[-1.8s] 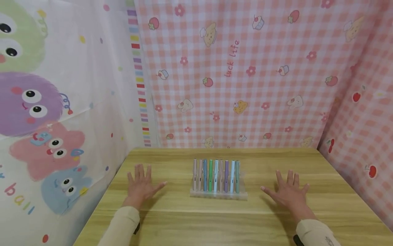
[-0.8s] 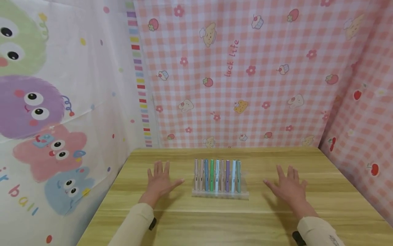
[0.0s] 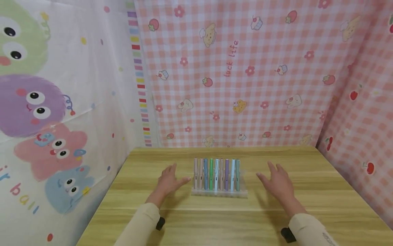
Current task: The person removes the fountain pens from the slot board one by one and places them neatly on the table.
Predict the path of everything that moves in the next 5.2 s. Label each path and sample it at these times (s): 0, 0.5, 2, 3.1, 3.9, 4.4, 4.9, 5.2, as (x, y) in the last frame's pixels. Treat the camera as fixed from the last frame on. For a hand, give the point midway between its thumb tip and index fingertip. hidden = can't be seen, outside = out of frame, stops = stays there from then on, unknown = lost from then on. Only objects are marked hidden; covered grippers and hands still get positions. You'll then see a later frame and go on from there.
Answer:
gray-green fountain pen: (238, 176) (238, 176) (238, 176) (239, 174) (258, 163) (265, 172) (260, 178) (260, 182)
left hand: (182, 168) (188, 174) (192, 189) stops
right hand: (259, 166) (251, 169) (236, 177) (236, 178) (254, 167) (260, 176) (256, 181) (255, 183)

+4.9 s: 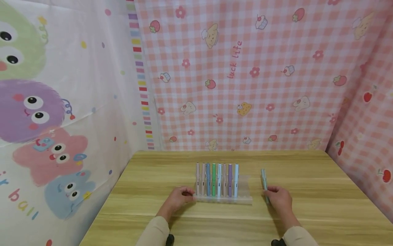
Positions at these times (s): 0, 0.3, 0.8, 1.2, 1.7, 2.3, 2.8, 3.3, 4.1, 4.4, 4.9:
light blue fountain pen: (236, 181) (236, 181) (236, 181) (236, 181) (236, 181) (236, 181) (236, 180) (236, 175) (255, 175) (264, 177) (274, 181)
right hand: (261, 187) (260, 190) (260, 189) (261, 184) (251, 182) (236, 182) (233, 182) (233, 176) (251, 175) (260, 177) (269, 182)

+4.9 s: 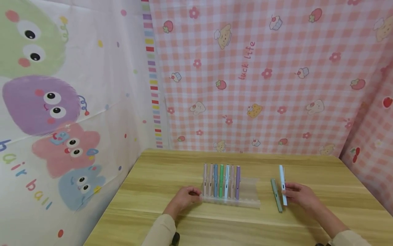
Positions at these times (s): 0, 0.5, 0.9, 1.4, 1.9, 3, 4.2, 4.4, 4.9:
light blue fountain pen: (283, 185) (286, 191) (285, 193) (285, 196) (287, 196) (286, 193) stops
right hand: (278, 186) (281, 192) (280, 193) (279, 194) (279, 193) (281, 188) (257, 181) (254, 182) (244, 183)

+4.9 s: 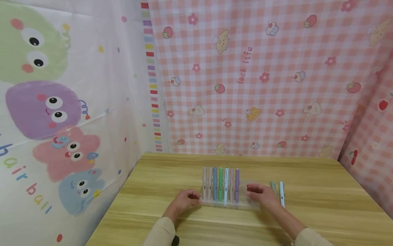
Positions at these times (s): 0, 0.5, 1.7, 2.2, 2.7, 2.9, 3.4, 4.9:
purple fountain pen: (237, 185) (237, 185) (237, 185) (240, 180) (246, 177) (249, 177) (257, 178) (297, 180)
right hand: (244, 186) (237, 186) (234, 187) (237, 180) (242, 175) (245, 175) (253, 178) (291, 180)

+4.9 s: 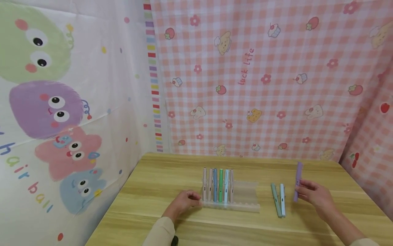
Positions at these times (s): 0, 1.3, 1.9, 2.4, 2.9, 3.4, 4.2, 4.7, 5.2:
purple fountain pen: (298, 182) (297, 201) (294, 202) (292, 201) stops
right hand: (291, 182) (289, 199) (288, 198) (288, 197) (283, 184) (260, 182) (239, 187) (232, 187) (230, 187)

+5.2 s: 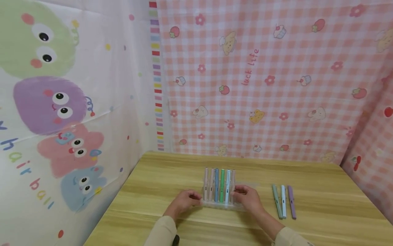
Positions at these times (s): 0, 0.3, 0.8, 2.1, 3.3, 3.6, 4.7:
pale pink fountain pen: (233, 187) (233, 187) (239, 181) (291, 187) (300, 200) stops
right hand: (231, 187) (230, 187) (236, 180) (284, 184) (294, 196) stops

